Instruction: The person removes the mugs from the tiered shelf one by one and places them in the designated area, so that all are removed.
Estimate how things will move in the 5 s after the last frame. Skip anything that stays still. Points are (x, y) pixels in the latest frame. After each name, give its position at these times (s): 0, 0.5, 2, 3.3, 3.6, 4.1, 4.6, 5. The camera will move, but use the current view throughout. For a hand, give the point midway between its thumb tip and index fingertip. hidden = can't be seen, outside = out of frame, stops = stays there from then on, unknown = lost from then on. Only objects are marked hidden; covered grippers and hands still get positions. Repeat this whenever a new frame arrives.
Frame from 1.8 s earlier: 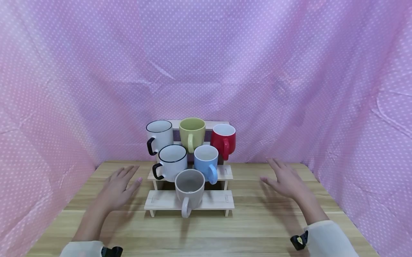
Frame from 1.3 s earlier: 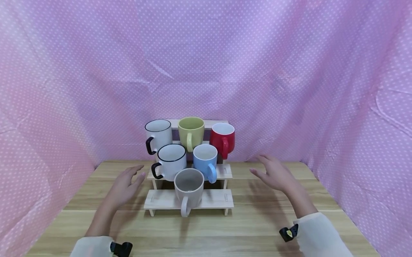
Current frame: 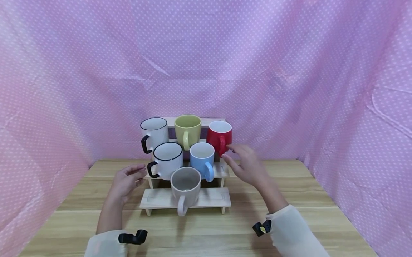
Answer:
red mug: (220, 136) (219, 135) (223, 138) (264, 138) (275, 142) (280, 151) (283, 154) (284, 158)
right hand: (223, 153) (218, 150) (231, 146) (272, 148) (281, 151) (286, 158) (289, 162) (289, 165)

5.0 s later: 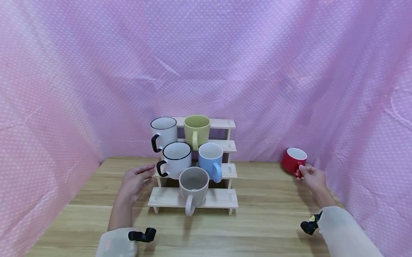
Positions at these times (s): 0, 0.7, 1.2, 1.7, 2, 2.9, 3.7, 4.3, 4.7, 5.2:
right hand: (299, 169) (300, 172) (300, 173) (299, 173) (298, 174) (294, 149) (250, 137) (219, 135) (198, 140) (192, 140)

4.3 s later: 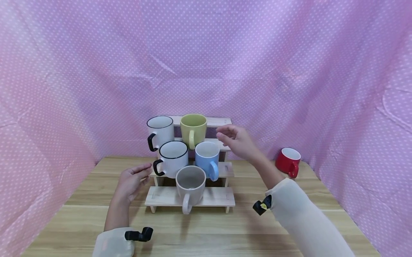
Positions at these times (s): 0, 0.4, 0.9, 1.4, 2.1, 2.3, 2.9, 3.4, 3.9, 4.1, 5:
yellow-green mug: (193, 129) (193, 129) (193, 129) (194, 129) (193, 129) (193, 129) (192, 128) (195, 118) (209, 111) (214, 110) (256, 114)
right hand: (215, 134) (195, 139) (189, 139) (185, 140) (186, 140) (186, 139) (189, 134) (193, 126) (207, 119) (212, 118) (253, 122)

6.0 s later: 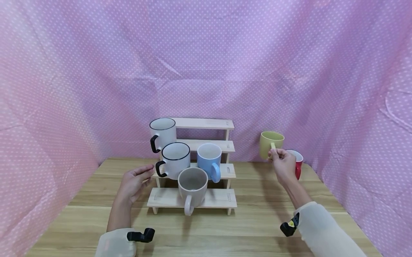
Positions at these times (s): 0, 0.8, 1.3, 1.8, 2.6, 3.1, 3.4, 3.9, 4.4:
yellow-green mug: (271, 145) (269, 159) stops
right hand: (271, 151) (272, 162) (274, 164) (275, 166) (276, 167) (274, 160) (262, 149) (239, 139) (212, 134)

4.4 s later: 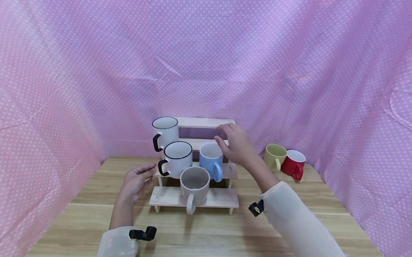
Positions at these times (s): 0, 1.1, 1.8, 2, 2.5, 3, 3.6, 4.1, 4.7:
white mug with black rim and handle: (165, 132) (165, 132) (165, 132) (166, 133) (166, 132) (166, 132) (165, 131) (161, 124) (170, 114)
right hand: (215, 133) (162, 138) (153, 140) (152, 144) (150, 148) (152, 142) (152, 138) (152, 133) (166, 123)

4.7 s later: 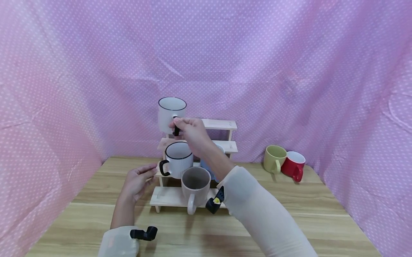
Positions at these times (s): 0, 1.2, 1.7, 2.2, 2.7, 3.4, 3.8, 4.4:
white mug with black rim and handle: (172, 115) (241, 108) (258, 119) (258, 135) (257, 153) (254, 160) stops
right hand: (168, 123) (241, 116) (258, 125) (260, 140) (258, 156) (256, 165) (254, 167) (254, 168)

